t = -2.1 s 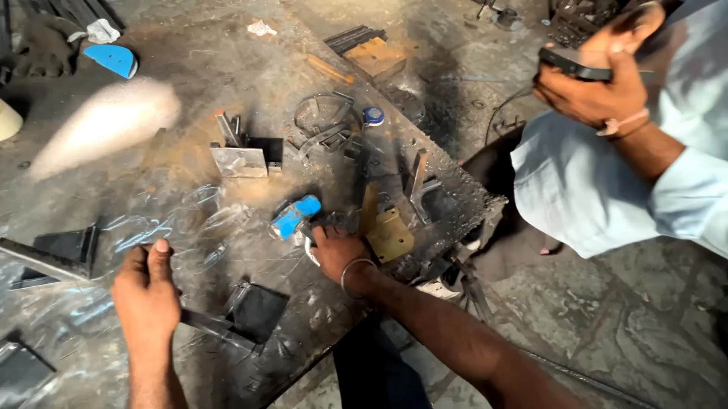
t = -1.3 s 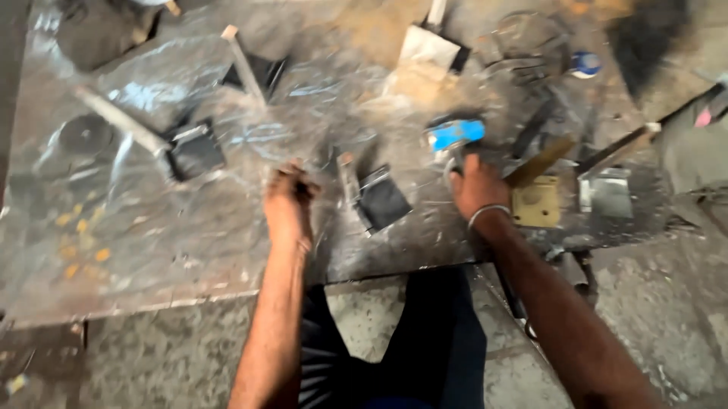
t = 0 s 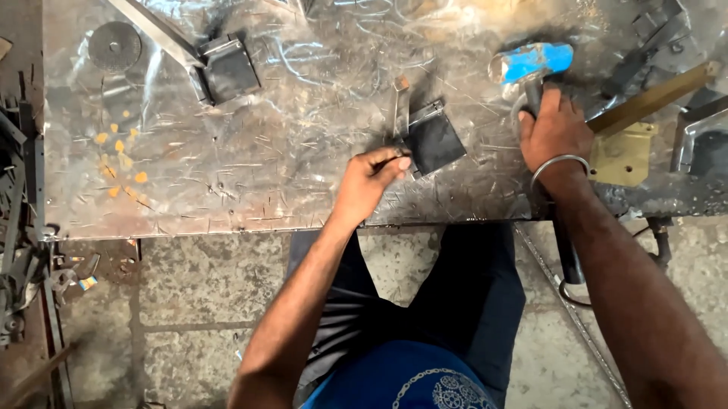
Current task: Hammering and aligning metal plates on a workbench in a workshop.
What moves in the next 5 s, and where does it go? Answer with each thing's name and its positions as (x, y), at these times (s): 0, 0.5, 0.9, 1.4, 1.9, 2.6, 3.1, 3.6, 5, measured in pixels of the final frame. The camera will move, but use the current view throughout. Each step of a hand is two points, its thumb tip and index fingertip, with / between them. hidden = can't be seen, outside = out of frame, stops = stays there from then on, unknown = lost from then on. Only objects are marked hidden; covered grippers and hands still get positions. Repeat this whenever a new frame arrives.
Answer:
blue-headed hammer: (535, 97) (539, 100) (538, 100) (536, 102) (537, 97) (536, 98) (533, 101) (532, 103) (525, 110)
left hand: (404, 162)/(406, 156) (414, 172)/(411, 162) (415, 169)/(413, 160) (414, 170)/(411, 162) (414, 166)/(411, 159) (413, 166)/(408, 161) (412, 169)/(409, 163) stops
right hand: (522, 117)/(549, 88) (525, 120)/(552, 94) (523, 121)/(549, 101) (523, 123)/(549, 99) (525, 118)/(551, 94) (524, 120)/(550, 96) (522, 122)/(548, 98) (516, 124)/(541, 106) (512, 130)/(538, 103)

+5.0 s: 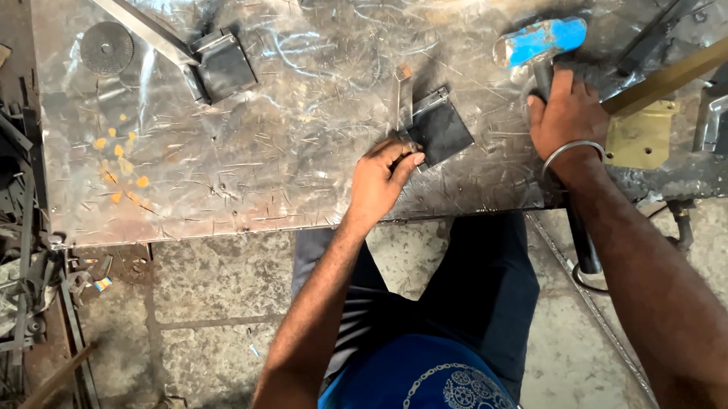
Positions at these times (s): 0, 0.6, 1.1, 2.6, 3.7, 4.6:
blue-headed hammer: (545, 77) (551, 77) (547, 78) (563, 71) (545, 68) (554, 74)
steel plate bracket with leg: (432, 127) (436, 127) (435, 128) (393, 91) (432, 102) (440, 104)
left hand: (421, 157)/(418, 148) (424, 158)/(419, 149) (425, 159)/(419, 151) (384, 117)/(378, 113) (416, 135)/(412, 130) (423, 137)/(419, 130)
right hand: (531, 101)/(560, 68) (535, 101)/(567, 67) (533, 102)/(563, 68) (545, 110)/(567, 103) (532, 102)/(559, 95) (541, 104)/(570, 95)

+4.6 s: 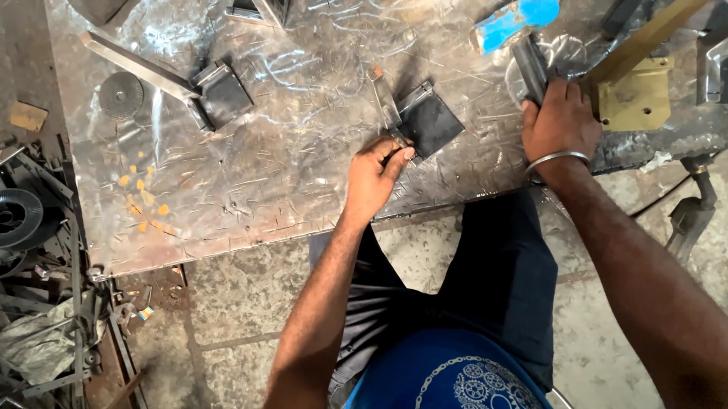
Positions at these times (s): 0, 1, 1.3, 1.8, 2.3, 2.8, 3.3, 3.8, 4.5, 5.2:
blue-headed hammer: (533, 77) (533, 80) (520, 144) (482, 184) (492, 187) (493, 197) (513, 184) (520, 215) (509, 211) (498, 197)
left hand: (412, 152)/(408, 147) (416, 160)/(412, 152) (417, 165)/(414, 154) (427, 167)/(424, 155) (428, 166)/(424, 153) (428, 169)/(424, 157) (419, 164)/(416, 153) (410, 155)/(410, 146) (421, 164)/(414, 152) (425, 169)/(421, 155)
right hand: (525, 106)/(552, 94) (526, 107)/(554, 93) (526, 165)/(525, 178) (498, 218)/(507, 232) (501, 220)/(505, 227) (508, 233)/(508, 238) (521, 219)/(521, 226) (526, 241)/(527, 251) (513, 232)/(521, 247) (505, 230)/(499, 229)

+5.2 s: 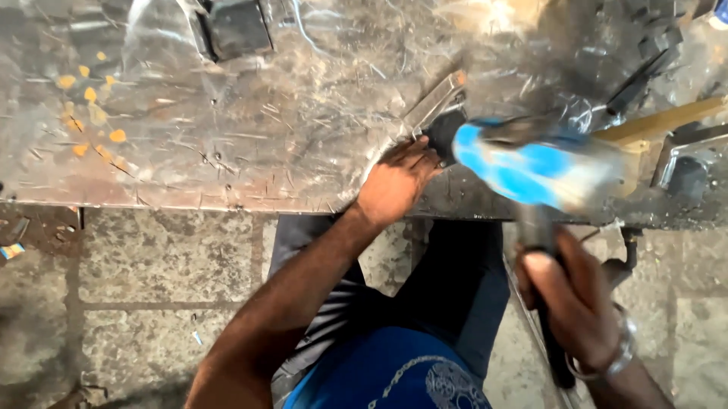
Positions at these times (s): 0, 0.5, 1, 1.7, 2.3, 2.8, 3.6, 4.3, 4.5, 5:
blue-headed hammer: (538, 222) (531, 218) (647, 256) (567, 174) (603, 146) stops
steel plate bracket with leg: (445, 127) (444, 127) (447, 131) (442, 131) (416, 129) (462, 193) (444, 172) (444, 164) (440, 154) (457, 172)
small metal pin: hidden hidden hidden (362, 131) (333, 164) hidden hidden hidden hidden hidden
left hand: (435, 172)/(434, 157) (438, 170)/(434, 155) (438, 172)/(434, 157) (377, 138)/(380, 140) (345, 165)/(346, 173) (447, 213)/(445, 181) (437, 171)/(432, 150) (440, 162)/(434, 136) (435, 158)/(432, 137) (449, 175)/(444, 144)
right hand: (534, 253)/(519, 250) (527, 241)/(521, 251) (593, 300)/(576, 268) (550, 190)/(575, 176) (383, 97)/(416, 60) (542, 149)/(492, 143) (443, 232)/(506, 147) (451, 229)/(492, 124) (458, 250)/(495, 156) (479, 215)/(499, 138)

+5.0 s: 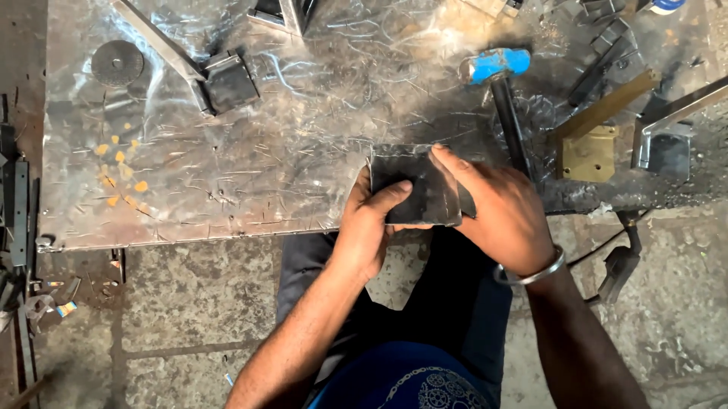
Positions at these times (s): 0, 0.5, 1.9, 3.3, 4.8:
steel plate bracket with leg: (415, 185) (409, 177) (411, 196) (424, 204) (517, 146)
small metal pin: hidden hidden hidden (384, 164) (369, 180)
left hand: (403, 186)/(399, 163) (393, 175)/(396, 156) (394, 192)/(399, 162) (415, 172)/(394, 181) (388, 179)/(377, 194)
right hand: (435, 218)/(436, 149) (438, 250)/(439, 188) (445, 236)/(454, 185) (438, 214)/(429, 204) (503, 250)/(474, 249)

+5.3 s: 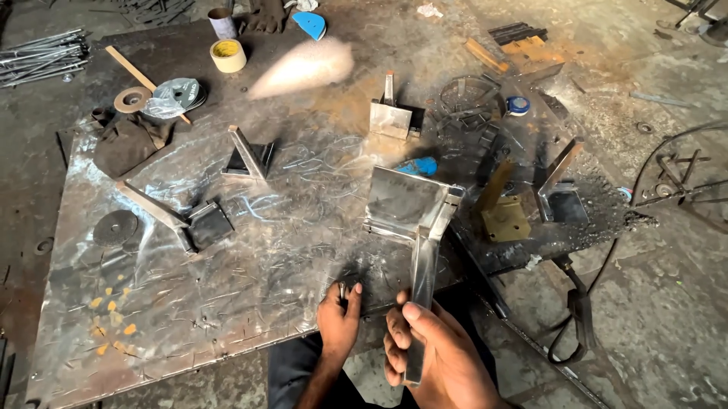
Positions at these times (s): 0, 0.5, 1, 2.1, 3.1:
steel plate bracket with leg: (416, 222) (419, 218) (463, 258) (429, 152) (462, 156)
left hand: (358, 285)/(347, 302) (360, 287)/(348, 303) (356, 290)/(349, 302) (385, 304)/(374, 310) (380, 312)/(388, 322)
right hand: (412, 310)/(396, 301) (409, 315)/(400, 300) (482, 315)/(484, 287) (418, 138)/(424, 130) (414, 346)/(412, 327)

